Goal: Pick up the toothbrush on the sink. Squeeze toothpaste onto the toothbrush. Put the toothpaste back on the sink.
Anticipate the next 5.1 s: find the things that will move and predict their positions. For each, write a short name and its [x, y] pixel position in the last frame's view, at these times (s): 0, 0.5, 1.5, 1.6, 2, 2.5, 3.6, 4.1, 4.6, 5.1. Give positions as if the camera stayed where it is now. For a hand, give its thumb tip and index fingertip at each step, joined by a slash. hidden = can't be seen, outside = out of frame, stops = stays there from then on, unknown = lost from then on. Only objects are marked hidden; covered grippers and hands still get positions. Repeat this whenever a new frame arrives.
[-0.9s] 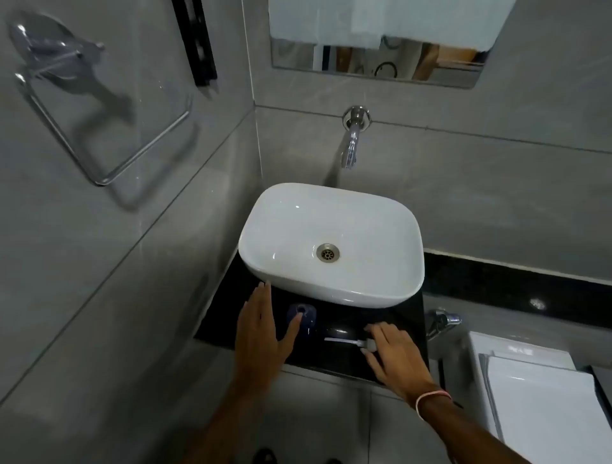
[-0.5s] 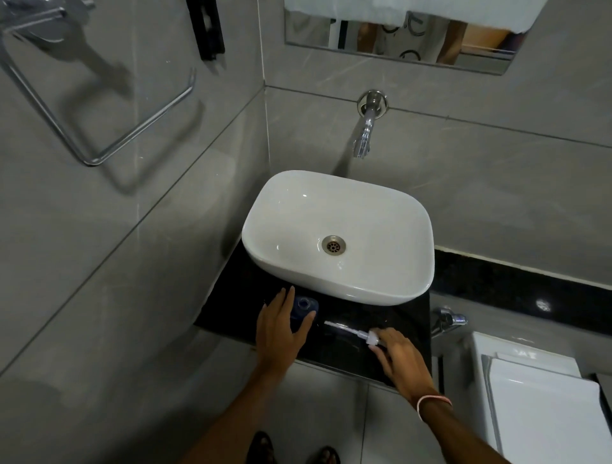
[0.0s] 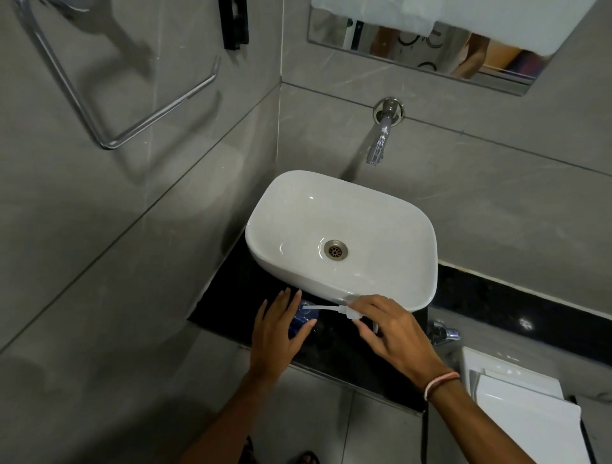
white soap pump head with tube: [348, 311] [307, 303] stops
right hand: [356, 321]/[350, 304] [313, 308]/[302, 294] [299, 323]/[305, 298] [303, 323]/[311, 309] [293, 315]/[307, 302] [298, 314]/[300, 296] [305, 308]/[304, 295] [303, 308]/[301, 296] [300, 318]/[304, 285] [300, 314]/[303, 290]

